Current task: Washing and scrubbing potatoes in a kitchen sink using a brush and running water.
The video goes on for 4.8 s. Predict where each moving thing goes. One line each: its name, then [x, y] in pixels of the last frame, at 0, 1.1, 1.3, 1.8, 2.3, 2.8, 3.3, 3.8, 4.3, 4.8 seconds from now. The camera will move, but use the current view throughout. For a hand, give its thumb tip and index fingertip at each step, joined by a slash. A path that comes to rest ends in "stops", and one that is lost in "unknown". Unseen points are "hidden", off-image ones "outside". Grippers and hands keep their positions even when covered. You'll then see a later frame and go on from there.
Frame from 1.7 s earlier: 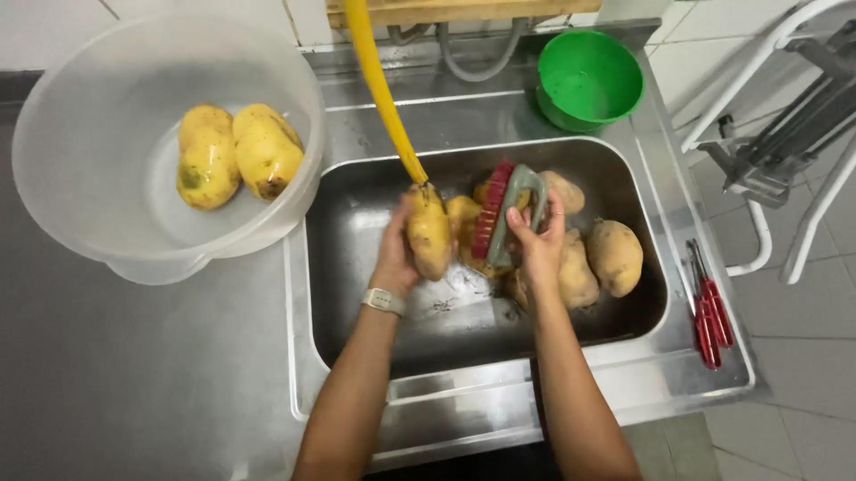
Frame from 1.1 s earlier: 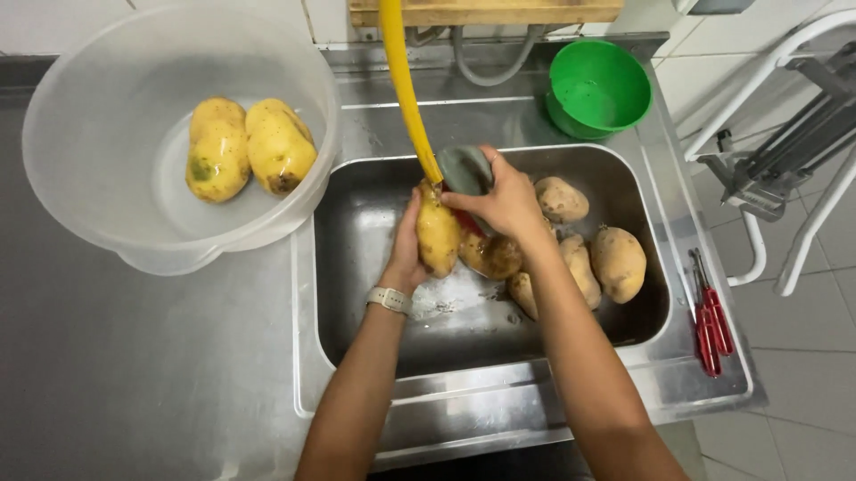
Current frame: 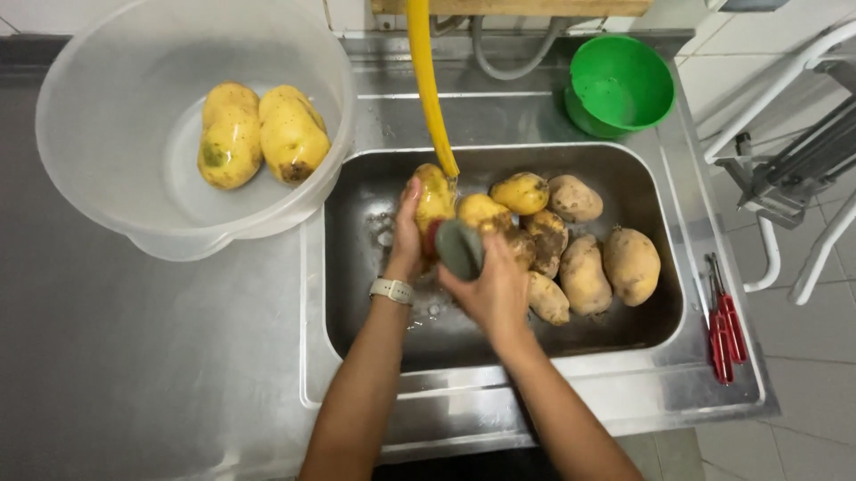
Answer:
long yellow potato: [432, 208] [434, 219] [432, 209] [426, 216] [438, 222] [432, 213] [424, 194] [425, 202] [438, 211] [447, 217]
grey scrub brush with red bristles: [455, 249] [465, 211] [447, 269] [464, 224] [479, 183] [459, 207] [458, 232] [454, 255] [481, 204] [489, 186]
left hand: [419, 175]/[430, 172] [425, 176]/[443, 171] [415, 176]/[428, 178] [426, 180]/[437, 179] [426, 184]/[449, 184] [429, 177]/[439, 169] [414, 180]/[409, 178] [413, 183]/[403, 175] [470, 218]/[433, 172] [459, 197]/[457, 191]
right hand: [437, 268]/[473, 243] [440, 235]/[478, 207] [431, 297]/[466, 258] [436, 234]/[475, 211] [457, 178]/[492, 159] [441, 228]/[477, 192] [449, 259]/[476, 211] [443, 283]/[470, 240] [461, 209]/[498, 176] [470, 183]/[509, 153]

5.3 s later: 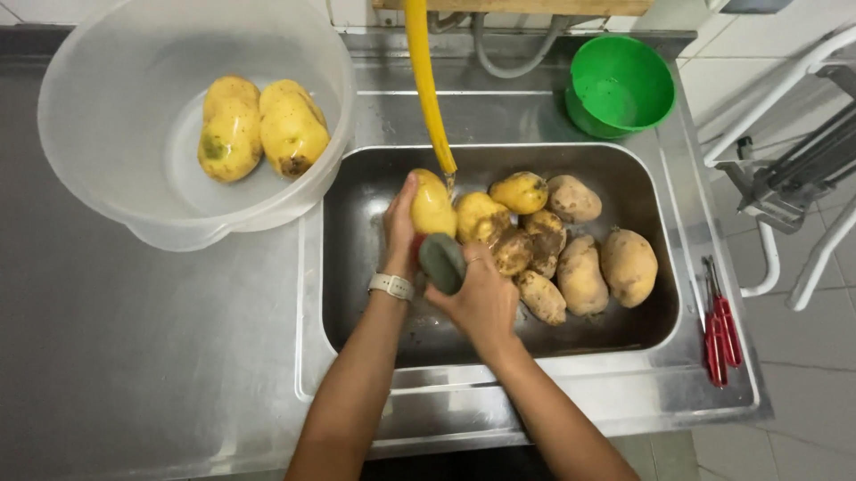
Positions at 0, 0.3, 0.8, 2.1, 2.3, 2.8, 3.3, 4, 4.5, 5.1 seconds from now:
long yellow potato: [432, 211] [444, 227] [425, 218] [412, 213] [421, 217] [427, 222] [448, 229] [444, 220] [434, 218] [437, 218]
grey scrub brush with red bristles: [441, 263] [477, 180] [467, 221] [451, 243] [465, 246] [468, 223] [491, 193] [477, 190] [462, 219] [471, 225]
left hand: [419, 174]/[422, 181] [439, 181]/[446, 193] [407, 170]/[427, 175] [387, 178]/[412, 182] [401, 177]/[425, 184] [424, 182]/[428, 193] [464, 199]/[456, 202] [442, 179]/[462, 184] [426, 182]/[444, 182] [425, 183]/[449, 182]
right hand: [426, 291]/[461, 259] [454, 191]/[498, 162] [444, 233]/[489, 212] [435, 262]/[474, 230] [444, 260]/[486, 222] [442, 240]/[480, 208] [470, 200]/[504, 165] [454, 196]/[494, 167] [446, 252]/[483, 210] [453, 252]/[486, 216]

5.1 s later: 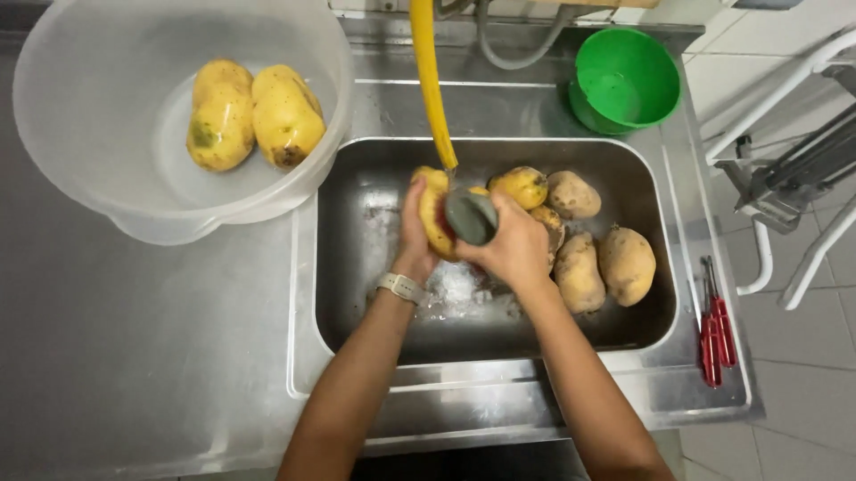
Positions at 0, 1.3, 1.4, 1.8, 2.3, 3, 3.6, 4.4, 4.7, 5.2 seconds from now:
long yellow potato: [435, 212] [434, 207] [441, 212] [429, 203] [427, 217] [441, 212] [424, 197] [429, 198] [447, 213] [418, 196]
grey scrub brush with red bristles: [469, 220] [468, 253] [477, 228] [463, 241] [449, 204] [475, 174] [443, 246] [454, 244] [487, 171] [453, 249]
left hand: [423, 176]/[447, 175] [417, 173]/[441, 174] [427, 172]/[450, 173] [410, 169]/[434, 170] [418, 174]/[436, 169] [442, 176]/[452, 173] [415, 172]/[427, 169] [432, 174]/[419, 174] [446, 184]/[452, 183] [402, 166]/[419, 165]
right hand: [450, 248]/[485, 211] [447, 285]/[486, 239] [458, 257]/[494, 214] [450, 273]/[485, 232] [433, 230]/[469, 199] [455, 189]/[498, 161] [432, 272]/[466, 243] [440, 267]/[479, 240] [472, 175]/[522, 144] [435, 277]/[473, 248]

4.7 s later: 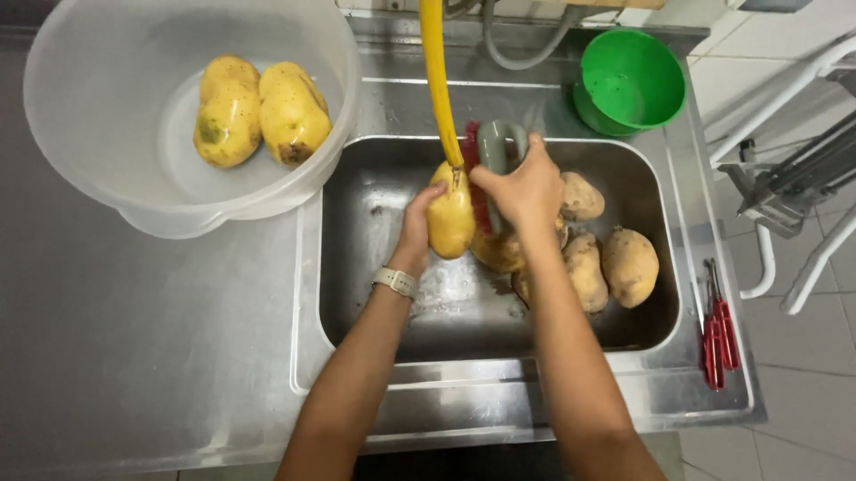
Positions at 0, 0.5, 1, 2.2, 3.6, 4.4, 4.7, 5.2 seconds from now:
long yellow potato: [449, 211] [420, 194] [429, 206] [420, 197] [441, 217] [448, 214] [419, 197] [411, 198]
grey scrub brush with red bristles: [490, 170] [455, 247] [467, 199] [462, 237] [475, 202] [490, 178] [465, 251] [457, 206]
left hand: [448, 182]/[454, 181] [404, 164]/[422, 164] [425, 170]/[428, 185] [404, 164]/[411, 174] [434, 163]/[461, 162] [449, 190]/[468, 186] [408, 179]/[436, 161] [384, 174]/[411, 185]
right hand: [474, 173]/[524, 143] [436, 275]/[475, 246] [447, 218]/[492, 172] [442, 262]/[477, 239] [452, 218]/[492, 192] [471, 183]/[516, 149] [443, 258]/[482, 232] [437, 228]/[478, 205]

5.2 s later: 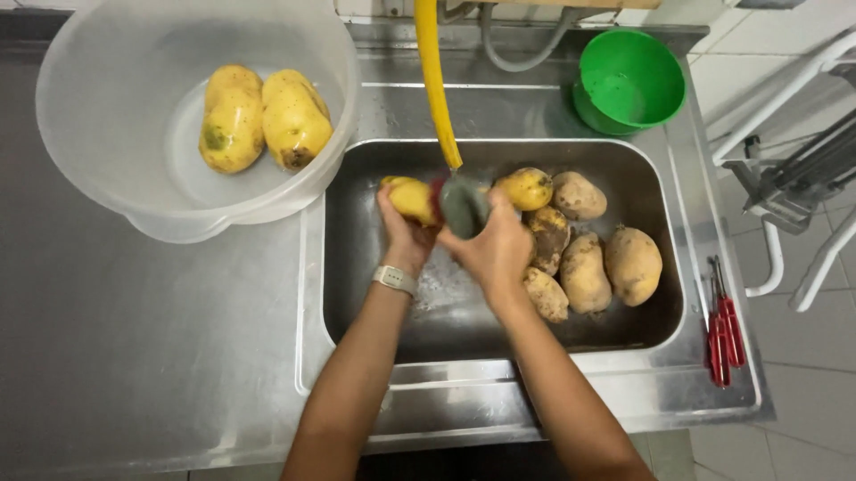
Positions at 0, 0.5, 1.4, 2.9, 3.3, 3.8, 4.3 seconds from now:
long yellow potato: [413, 199] [415, 196] [417, 206] [433, 198] [445, 207] [423, 183] [436, 191]
grey scrub brush with red bristles: [459, 207] [465, 197] [468, 231] [486, 236] [494, 215] [467, 193] [482, 209]
left hand: [386, 176]/[414, 187] [404, 176]/[418, 187] [391, 193]/[421, 181] [451, 210]/[436, 176] [458, 227]/[453, 188] [449, 208]/[422, 158] [455, 222]/[434, 167]
right hand: [438, 229]/[479, 206] [446, 222]/[485, 199] [444, 210]/[464, 210] [469, 245]/[499, 202] [483, 225]/[507, 178] [441, 216]/[479, 181] [459, 233]/[496, 202]

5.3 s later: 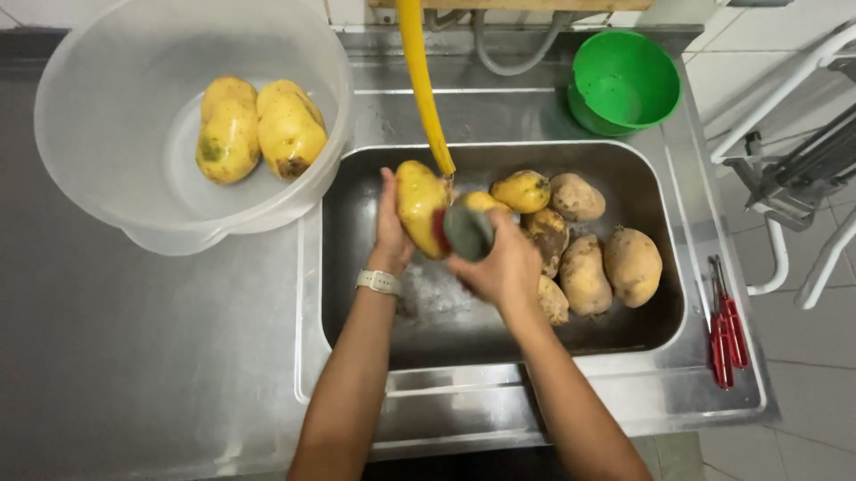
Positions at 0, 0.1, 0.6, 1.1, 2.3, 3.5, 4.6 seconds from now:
long yellow potato: [423, 208] [436, 220] [414, 209] [425, 216] [437, 216] [449, 223] [425, 202]
grey scrub brush with red bristles: [464, 234] [475, 200] [464, 252] [469, 217] [476, 188] [488, 191] [447, 254]
left hand: [389, 167]/[429, 165] [439, 183]/[444, 174] [386, 173]/[410, 174] [408, 178]/[429, 179] [418, 176]/[449, 177] [435, 174]/[466, 176] [406, 175]/[396, 181]
right hand: [447, 261]/[482, 222] [455, 228]/[495, 187] [444, 269]/[477, 233] [446, 235]/[487, 189] [450, 192]/[499, 154] [465, 200]/[507, 165] [435, 283]/[465, 244]

